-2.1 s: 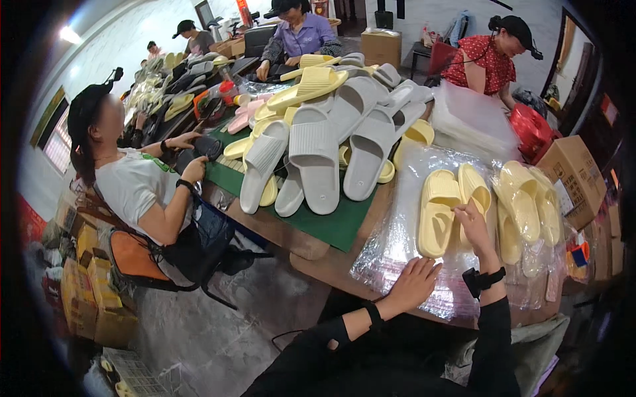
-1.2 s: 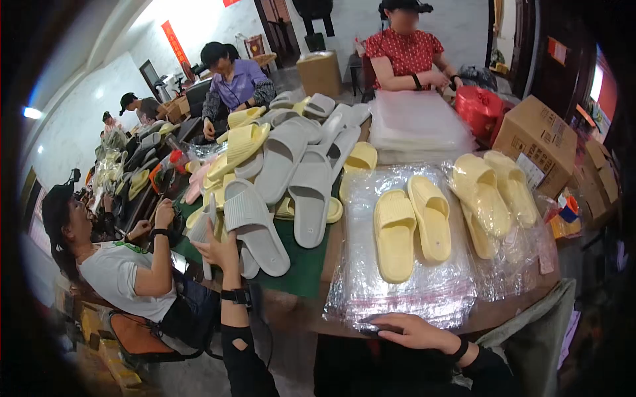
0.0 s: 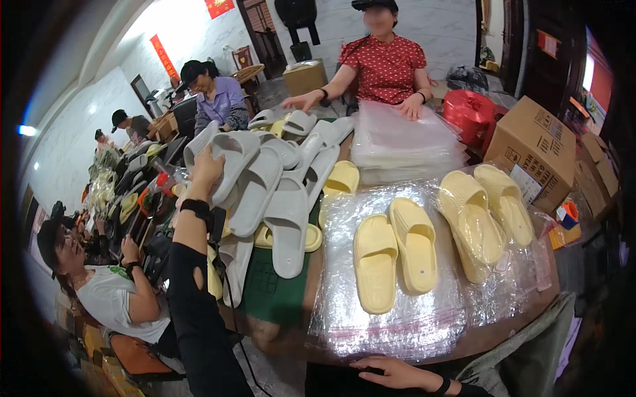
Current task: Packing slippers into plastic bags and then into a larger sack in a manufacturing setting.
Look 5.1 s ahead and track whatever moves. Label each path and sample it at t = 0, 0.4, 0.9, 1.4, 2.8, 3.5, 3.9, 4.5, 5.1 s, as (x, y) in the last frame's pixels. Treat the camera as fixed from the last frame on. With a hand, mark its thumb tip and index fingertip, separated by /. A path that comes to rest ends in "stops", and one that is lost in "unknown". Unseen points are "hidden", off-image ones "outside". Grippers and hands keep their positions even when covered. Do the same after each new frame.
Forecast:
pair of yellow slippers: (395, 255) (395, 255) (395, 255) (403, 256) (402, 375) (425, 329) (411, 311) (395, 285) (405, 278)
clear plastic bag: (390, 278) (390, 278) (390, 278) (390, 278) (396, 265) (394, 272) (388, 282) (388, 284) (400, 278)
left hand: (221, 156)/(211, 141) (225, 169)/(214, 153) (372, 329)/(374, 312) (381, 326)/(383, 312) (368, 334)/(367, 300) (371, 338)/(387, 312) (384, 356)/(412, 334) (390, 365)/(395, 361) (389, 343)/(367, 311)
right hand: (362, 376)/(352, 365) (360, 382)/(351, 371) (399, 320)/(394, 296) (401, 239)/(414, 219) (424, 389)/(404, 377) (416, 350)/(424, 337) (404, 341)/(413, 326) (397, 319)/(392, 303) (386, 296)/(406, 279)

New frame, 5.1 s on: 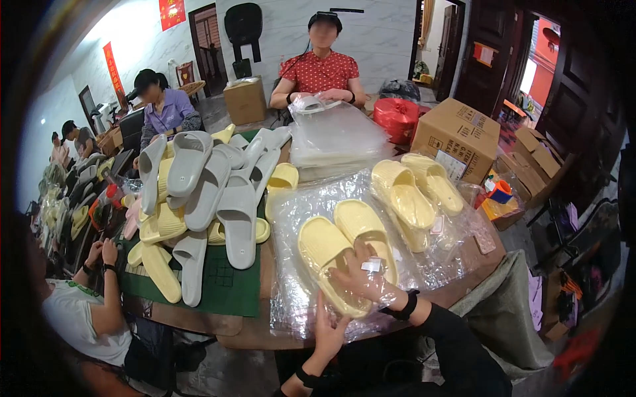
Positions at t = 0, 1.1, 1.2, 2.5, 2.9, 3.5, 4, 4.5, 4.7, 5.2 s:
pair of yellow slippers: (348, 256) (328, 249) (333, 248) (419, 162) stops
clear plastic bag: (343, 258) (331, 255) (335, 254) (422, 181) (419, 177) stops
left hand: (349, 317)/(319, 290) (355, 300)/(332, 272) (361, 301)/(342, 273) (347, 308)/(344, 293) (337, 304)/(330, 288) (203, 207)/(177, 191) (178, 161)/(162, 152) (168, 161)/(166, 162) (163, 156)/(163, 154) (210, 179)/(205, 158)
right hand: (334, 271)/(349, 253) (380, 286)/(363, 297) (388, 276)/(368, 285) (427, 193)/(420, 188) (345, 303)/(350, 280) (322, 326)/(325, 301) stops

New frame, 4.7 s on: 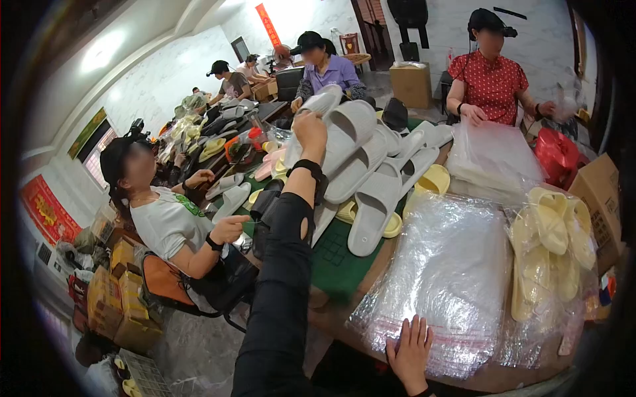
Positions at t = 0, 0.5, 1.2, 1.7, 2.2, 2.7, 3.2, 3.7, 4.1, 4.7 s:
pair of gray slippers: (330, 127) (328, 136) (355, 152) (422, 184) (445, 300) (457, 278) (457, 278) (457, 280) (455, 284) (449, 339)
clear plastic bag: (444, 282) (444, 282) (444, 282) (444, 282) (444, 282) (444, 282) (444, 282) (444, 282) (441, 283) (445, 266)
left hand: (318, 120)/(319, 118) (363, 157)/(363, 134) (377, 157)/(373, 143) (411, 174)/(413, 163) (442, 283)/(450, 268) (425, 315)/(438, 301) (405, 330)/(409, 316) (408, 331)/(417, 319) (405, 335)/(418, 324) (414, 315)/(433, 291)
right hand: (391, 343)/(410, 323) (393, 341)/(412, 321) (392, 340)/(410, 321) (387, 340)/(405, 323) (382, 344)/(393, 330) (383, 343)/(398, 326) (432, 346)/(439, 316) (446, 282)/(450, 268) (455, 294)/(460, 280) (458, 368)/(461, 353)

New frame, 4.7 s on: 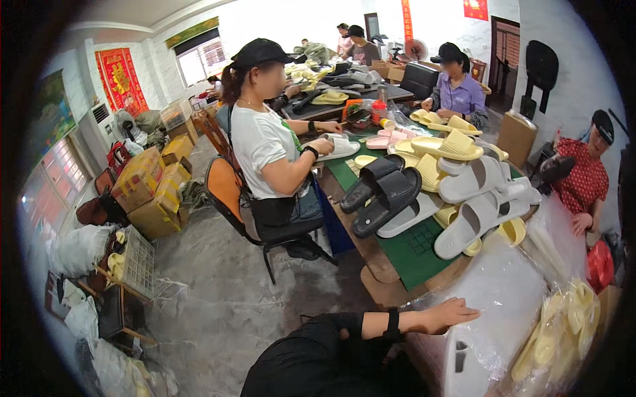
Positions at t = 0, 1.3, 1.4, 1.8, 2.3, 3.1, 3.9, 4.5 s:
pair of gray slippers: (467, 362) (480, 344) (475, 344) (483, 338) (486, 328) (478, 318) (484, 315) (483, 313)
clear plastic bag: (487, 303) (479, 321) (476, 320) (475, 322) (477, 319) (476, 316) stops
left hand: (451, 329)/(477, 315) (433, 345)/(451, 328) (432, 339)/(446, 311) (436, 341)/(449, 315) (429, 348)/(440, 316) (434, 340)/(439, 333) (425, 344)/(428, 344) (423, 341)/(428, 345)
right hand: (462, 390)/(467, 380) (468, 346)/(473, 352) (463, 343)/(471, 349) (472, 327)/(483, 332) (463, 341)/(486, 330) (439, 363)/(472, 342) (447, 349)/(447, 354) (436, 344)/(440, 343)

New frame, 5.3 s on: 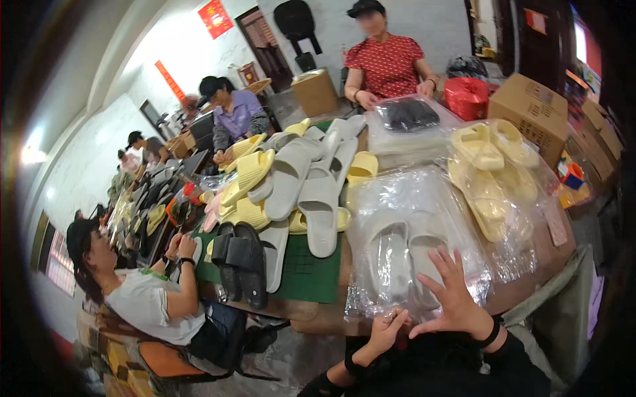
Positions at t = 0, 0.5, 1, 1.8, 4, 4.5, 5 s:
pair of gray slippers: (407, 261) (406, 260) (410, 268) (412, 251) (563, 345) (549, 335) (556, 327)
clear plastic bag: (409, 253) (406, 254) (407, 266) (416, 258) (567, 341) (552, 336) (560, 328)
large gray-green woven sack: (552, 318) (552, 318) (552, 318) (552, 318) (552, 318) (540, 321) (535, 317)
left hand: (404, 311)/(408, 318) (408, 310)/(410, 319) (436, 323)/(438, 330) (427, 311)/(428, 306) (447, 356)/(455, 341) (484, 376)/(509, 366) (489, 371)/(489, 369)
right hand: (411, 333)/(415, 275) (410, 335)/(415, 274) (431, 307)/(441, 261) (453, 284)/(451, 270) unknown

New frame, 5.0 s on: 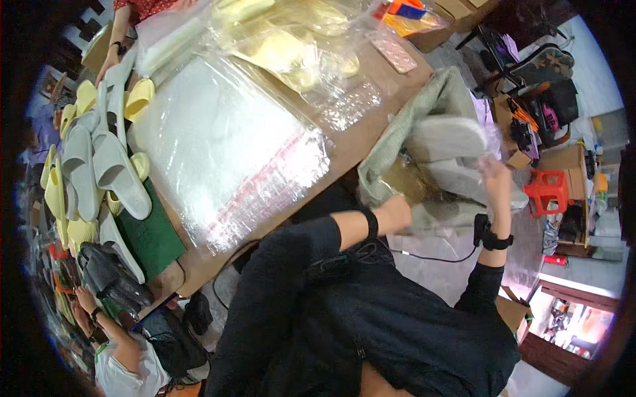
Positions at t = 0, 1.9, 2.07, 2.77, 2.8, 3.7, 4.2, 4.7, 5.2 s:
pair of yellow slippers: outside outside outside outside outside (551, 73) (423, 180) (419, 186) (420, 181)
bagged pair of yellow slippers: (298, 25) (298, 25) (262, 41) (244, 29) (241, 30) (469, 156) (415, 218) (424, 204) (418, 194)
clear plastic bag: (245, 9) (245, 9) (245, 4) outside outside (551, 77) (428, 178) (421, 186) (422, 182)
large gray-green woven sack: (417, 154) (441, 155) (445, 155) (424, 159) (423, 157) (435, 176) (438, 182) (440, 159) (435, 164)
left hand: (398, 222)/(397, 220) (405, 204)/(411, 197) (406, 208)/(400, 205) (404, 221)/(396, 210) (403, 221)/(396, 209) (393, 221)/(390, 207) (381, 202)/(379, 193) (380, 204)/(377, 202) (372, 209)/(368, 209)
right hand: (481, 170)/(480, 166) (288, 78)/(267, 40) (292, 63)/(274, 40) (317, 14)/outside (319, 10)/outside (543, 155)/(558, 139) (480, 214)/(487, 186) (437, 186)/(441, 169) (437, 154)/(437, 134)

